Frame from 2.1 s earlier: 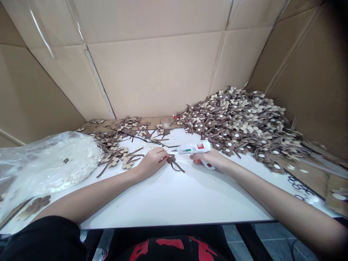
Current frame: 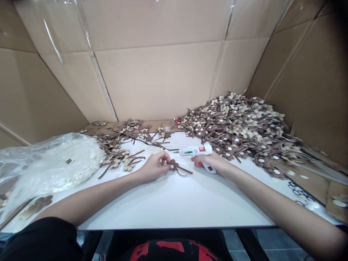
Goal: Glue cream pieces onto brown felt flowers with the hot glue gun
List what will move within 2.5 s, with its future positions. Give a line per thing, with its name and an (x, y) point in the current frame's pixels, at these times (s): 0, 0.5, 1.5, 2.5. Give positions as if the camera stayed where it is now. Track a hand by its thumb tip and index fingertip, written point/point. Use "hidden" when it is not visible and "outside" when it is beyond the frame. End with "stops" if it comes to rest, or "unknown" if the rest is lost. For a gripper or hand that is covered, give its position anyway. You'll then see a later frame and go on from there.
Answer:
left hand: (169, 166)/(170, 163) (166, 166)/(172, 167) (173, 120)/(173, 106) (168, 138)/(168, 136)
right hand: (194, 159)/(197, 161) (194, 160)/(195, 160) (194, 160)/(193, 157) (195, 156)/(194, 154)

